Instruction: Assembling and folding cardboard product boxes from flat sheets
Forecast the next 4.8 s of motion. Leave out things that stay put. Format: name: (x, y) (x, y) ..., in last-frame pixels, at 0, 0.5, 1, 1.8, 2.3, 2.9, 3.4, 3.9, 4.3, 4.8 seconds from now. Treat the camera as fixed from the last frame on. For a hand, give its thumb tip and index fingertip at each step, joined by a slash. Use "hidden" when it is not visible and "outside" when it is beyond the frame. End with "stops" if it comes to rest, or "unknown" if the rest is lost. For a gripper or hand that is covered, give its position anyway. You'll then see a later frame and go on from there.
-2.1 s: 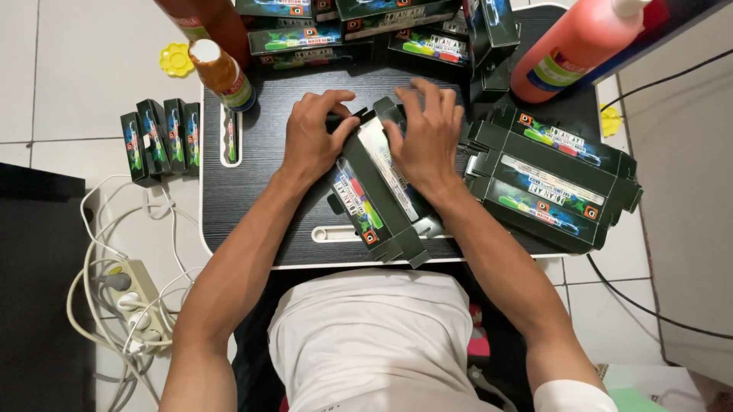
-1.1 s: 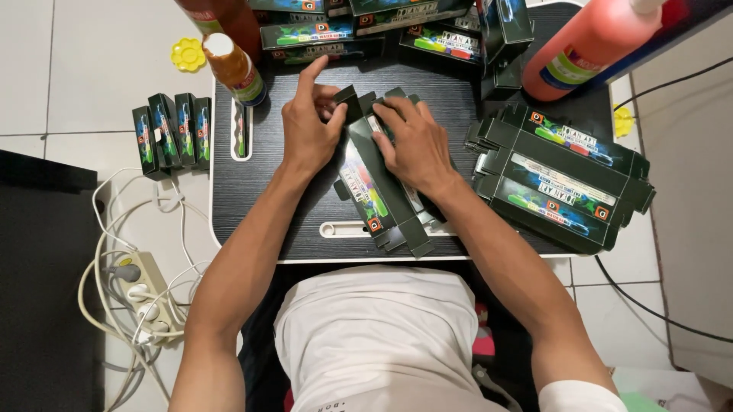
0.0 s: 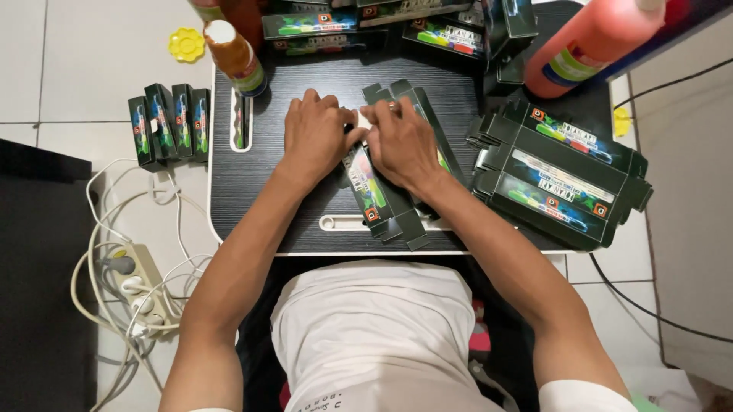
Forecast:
left hand: (362, 122)/(351, 129) (373, 141)/(360, 118) (348, 98)/(347, 84) (346, 86)/(345, 83) (344, 87)/(343, 52) (338, 112)/(323, 116) (354, 117)/(324, 94) (351, 102)/(332, 75) (340, 117)/(318, 70) (336, 123)/(327, 77)
right hand: (376, 126)/(377, 123) (389, 109)/(386, 109) (372, 115)/(373, 111) (365, 138)/(371, 121) (365, 137)/(371, 95) (356, 141)/(362, 114) (351, 147)/(363, 111) (366, 134)/(372, 106) (361, 141)/(368, 115) (362, 144)/(362, 111)

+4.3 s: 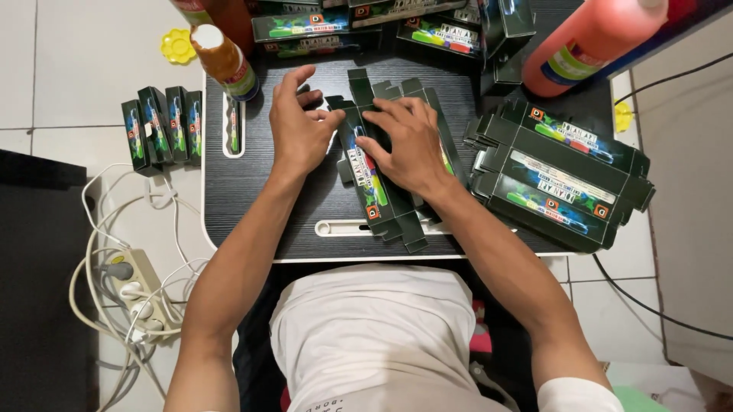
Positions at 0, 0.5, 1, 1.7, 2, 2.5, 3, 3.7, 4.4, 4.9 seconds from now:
dark green printed cardboard box blank: (387, 166) (393, 169) (398, 167) (394, 171) (375, 164) (406, 112) (372, 122) (378, 115) (384, 135) (391, 135)
left hand: (337, 118)/(315, 71) (334, 124)/(324, 77) (347, 134)/(340, 129) (344, 137)/(343, 122) (327, 92)/(320, 77) (342, 97)/(308, 51) (371, 114)/(372, 87) (375, 92)/(381, 72) (384, 117)/(368, 89) (376, 136)/(367, 59)
right hand: (359, 142)/(366, 116) (360, 145)/(360, 112) (365, 145)/(355, 100) (378, 135)/(370, 85) (331, 192)/(360, 100) (451, 122)/(456, 39) (381, 116)/(385, 68) (371, 112)/(392, 58) (410, 96)/(427, 56) (418, 103)/(415, 63)

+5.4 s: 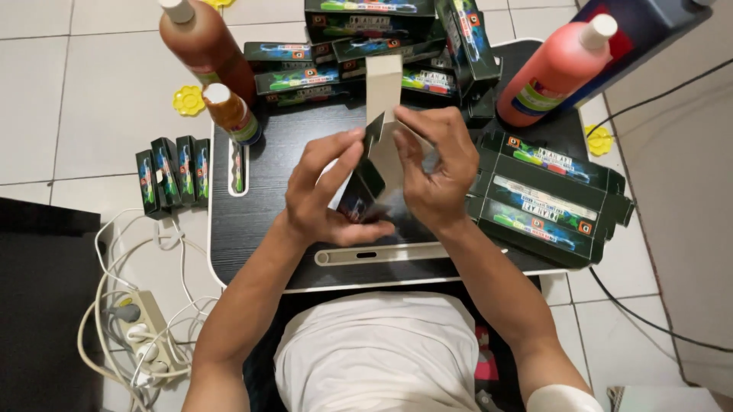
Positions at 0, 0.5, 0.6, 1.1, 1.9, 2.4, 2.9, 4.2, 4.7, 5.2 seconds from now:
dark green printed cardboard box blank: (380, 160) (379, 168) (377, 169) (360, 164) (348, 165) (343, 167) (371, 178) (360, 96) (387, 84) (381, 83)
left hand: (401, 226)/(361, 144) (380, 202)/(368, 161) (377, 198)/(361, 163) (358, 186)/(355, 168) (361, 188)/(341, 160) (361, 187)/(271, 177) (366, 198)/(365, 161) (360, 162)/(358, 165) (373, 171)/(366, 159) (361, 140)/(359, 125)
right hand: (396, 130)/(397, 108) (388, 149)/(382, 146) (384, 153)/(380, 150) (379, 155)/(373, 162) (374, 165)/(366, 162) (371, 172)/(364, 165) (383, 170)/(379, 168) (371, 156)/(367, 151) (369, 157)/(373, 161) (354, 155)/(363, 165)

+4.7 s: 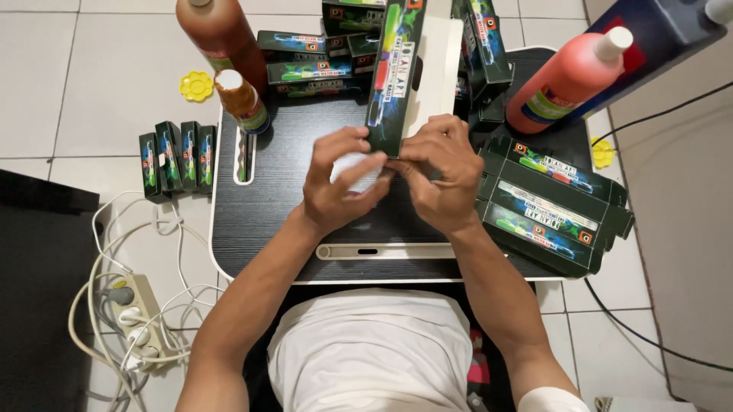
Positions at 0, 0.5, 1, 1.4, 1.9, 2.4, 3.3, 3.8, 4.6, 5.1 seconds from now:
dark green printed cardboard box blank: (410, 78) (401, 77) (394, 69) (388, 60) (359, 75) (381, 81) (376, 80) (360, 78) (345, 107) (359, 111)
left hand: (388, 165)/(383, 153) (376, 134)/(375, 118) (378, 133)/(370, 117) (372, 124)/(363, 119) (358, 132)/(355, 125) (363, 138)/(357, 118) (356, 133)/(351, 115) (379, 139)/(360, 131) (407, 153)/(368, 160) (373, 125)/(344, 114)
right hand: (385, 151)/(389, 156) (369, 148)/(377, 159) (374, 141)/(381, 161) (379, 137)/(384, 159) (374, 133)/(372, 144) (363, 157)/(373, 159) (361, 152)/(368, 152) (378, 134)/(377, 139) (409, 130)/(409, 165) (421, 113)/(423, 146)

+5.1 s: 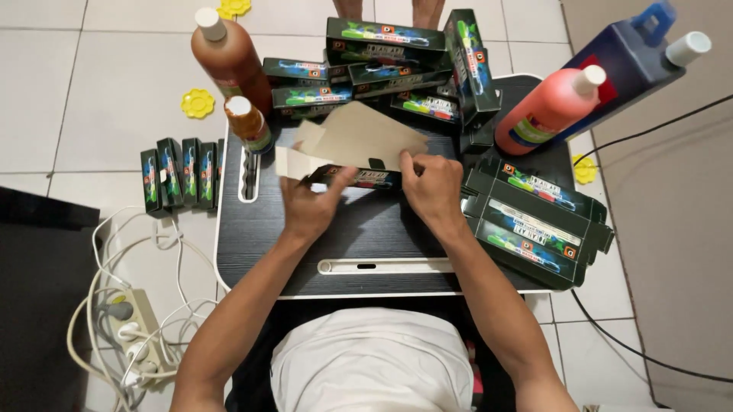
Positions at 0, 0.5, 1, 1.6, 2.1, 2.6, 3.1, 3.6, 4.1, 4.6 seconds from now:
dark green printed cardboard box blank: (355, 154) (348, 152) (371, 203) (373, 164) (371, 168) (360, 165) (361, 174) (356, 172) (355, 172) (351, 176)
left hand: (368, 169)/(342, 159) (322, 141)/(302, 124) (348, 171)/(309, 122) (366, 165)/(345, 127) (369, 191)/(349, 149) (359, 198)/(347, 166) (364, 190)/(340, 151) (363, 184)/(344, 155) (351, 186)/(338, 160) (363, 198)/(349, 165)
right hand: (411, 156)/(413, 185) (381, 162)/(400, 169) (361, 155)/(354, 145) (383, 145)/(383, 130) (365, 157)/(355, 144) (374, 153)/(341, 137) (374, 153)/(359, 155) (381, 159)/(369, 164) (377, 159)/(372, 170) (371, 162)/(369, 177)

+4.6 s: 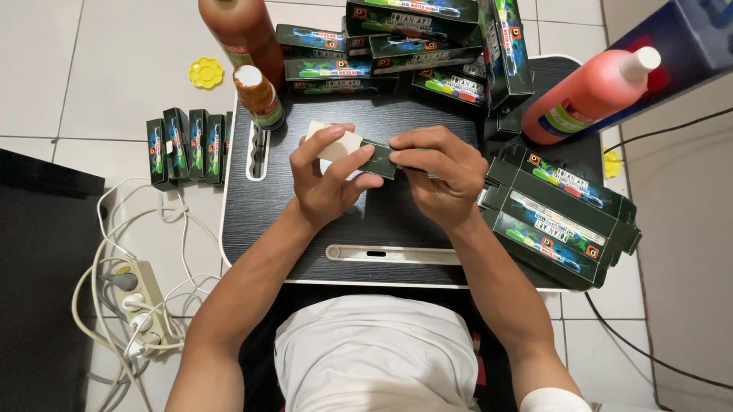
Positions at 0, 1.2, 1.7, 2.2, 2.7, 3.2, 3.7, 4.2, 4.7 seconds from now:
dark green printed cardboard box blank: (373, 158) (392, 169) (442, 94) (426, 91) (410, 81) (408, 84) (413, 81) (419, 109) (391, 139)
left hand: (384, 182)/(371, 146) (388, 187)/(377, 176) (372, 187)/(368, 183) (382, 171)/(361, 166) (386, 161)/(356, 153) (381, 157)/(360, 151) (391, 162)/(372, 153) (370, 142)/(357, 108) (339, 147)/(327, 128)
right hand: (396, 144)/(393, 160) (390, 137)/(385, 129) (343, 158)/(333, 147) (361, 173)/(372, 170) (372, 163)/(375, 157) (369, 160)/(373, 158) (370, 169)/(372, 162) (502, 101)/(503, 96) (445, 146)/(465, 135)

